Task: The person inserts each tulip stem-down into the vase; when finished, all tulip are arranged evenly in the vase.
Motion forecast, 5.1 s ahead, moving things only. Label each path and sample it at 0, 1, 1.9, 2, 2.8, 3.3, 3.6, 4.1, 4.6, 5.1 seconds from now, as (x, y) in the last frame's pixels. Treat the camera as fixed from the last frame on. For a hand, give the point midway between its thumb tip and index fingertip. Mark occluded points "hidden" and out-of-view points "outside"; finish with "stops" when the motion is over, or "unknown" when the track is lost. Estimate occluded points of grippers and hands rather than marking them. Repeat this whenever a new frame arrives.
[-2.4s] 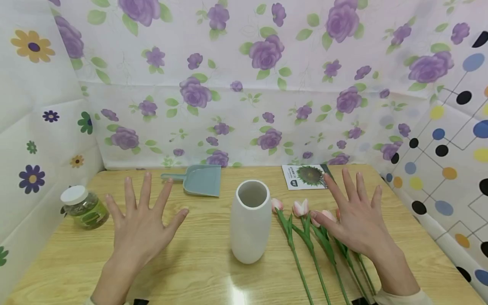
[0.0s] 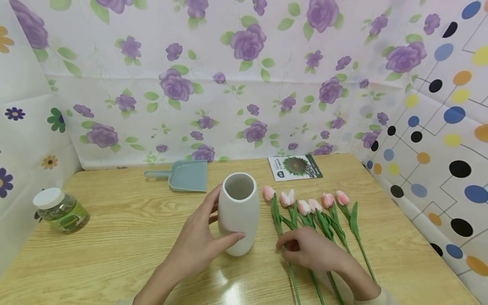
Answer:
pink tulip with green stem: (282, 240) (283, 216) (292, 175) (293, 170) (290, 117) (288, 110) (288, 113) (292, 110) (261, 114) (230, 128)
left hand: (233, 207) (234, 208) (229, 206) (228, 206) (221, 201) stops
right hand: (275, 250) (276, 227) (285, 196) (285, 192) (275, 141) (270, 129) (269, 129) (270, 123) (241, 136) (218, 153)

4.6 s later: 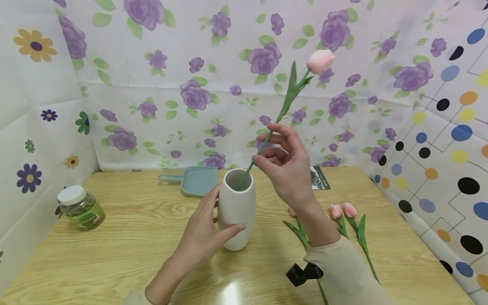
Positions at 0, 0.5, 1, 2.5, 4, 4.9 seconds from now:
pink tulip with green stem: (278, 123) (247, 135) (234, 147) (234, 184) stops
right hand: (258, 142) (236, 158) (228, 167) (288, 202) (302, 256) (296, 253)

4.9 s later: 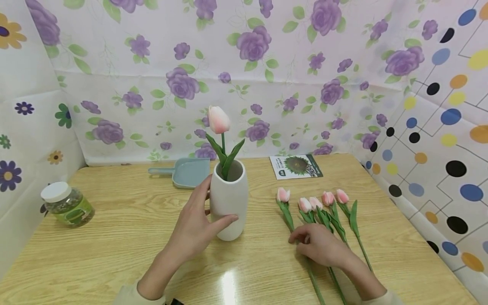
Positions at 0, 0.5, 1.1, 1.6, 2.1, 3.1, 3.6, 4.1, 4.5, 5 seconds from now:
pink tulip with green stem: (294, 233) (289, 229) (292, 210) (297, 199) (299, 188) (304, 166) (307, 154) (311, 142) (316, 125) (315, 107)
right hand: (289, 242) (282, 235) (284, 219) (286, 208) (287, 195) (288, 171) (290, 161) (291, 149) (294, 132) (291, 117)

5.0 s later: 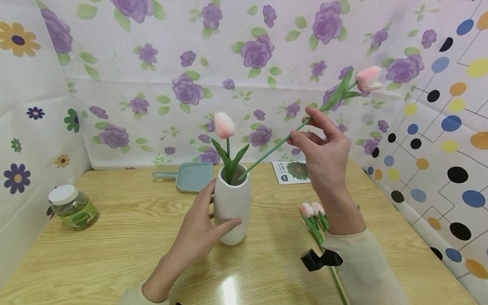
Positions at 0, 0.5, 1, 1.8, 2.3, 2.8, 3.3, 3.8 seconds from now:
pink tulip with green stem: (318, 113) (308, 100) (283, 106) (258, 126) (244, 143) (243, 155) (237, 176) (237, 176)
right hand: (294, 122) (281, 118) (260, 129) (243, 148) (234, 160) (236, 165) (251, 167) (275, 181)

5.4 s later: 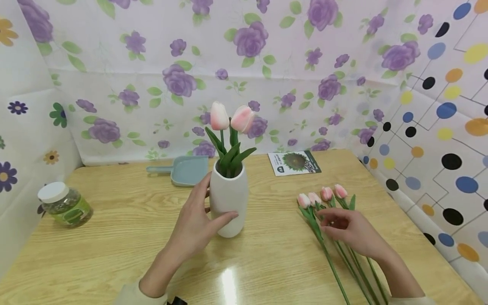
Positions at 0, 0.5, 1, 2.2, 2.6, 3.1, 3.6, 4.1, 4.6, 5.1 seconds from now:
pink tulip with green stem: (321, 241) (321, 241) (321, 241) (309, 236) (303, 225) (305, 212) (305, 196) (301, 179) (300, 173) (301, 157)
right hand: (314, 219) (314, 239) (311, 248) (300, 241) (296, 232) (297, 218) (294, 203) (289, 187) (287, 178) (287, 166)

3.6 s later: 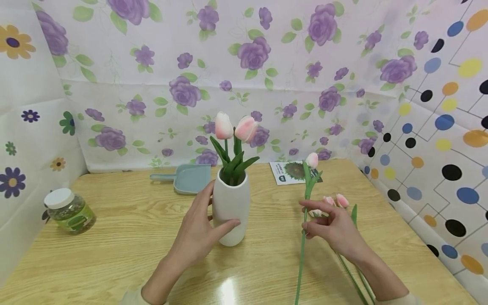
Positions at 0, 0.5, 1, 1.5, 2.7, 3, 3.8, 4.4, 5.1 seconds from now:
pink tulip with green stem: (307, 203) (303, 187) (301, 180) (302, 165) (309, 129) (313, 124) (323, 124) (324, 99) (288, 108)
right hand: (296, 210) (291, 194) (289, 186) (289, 174) (292, 134) (294, 129) (301, 128) (294, 116) (263, 133)

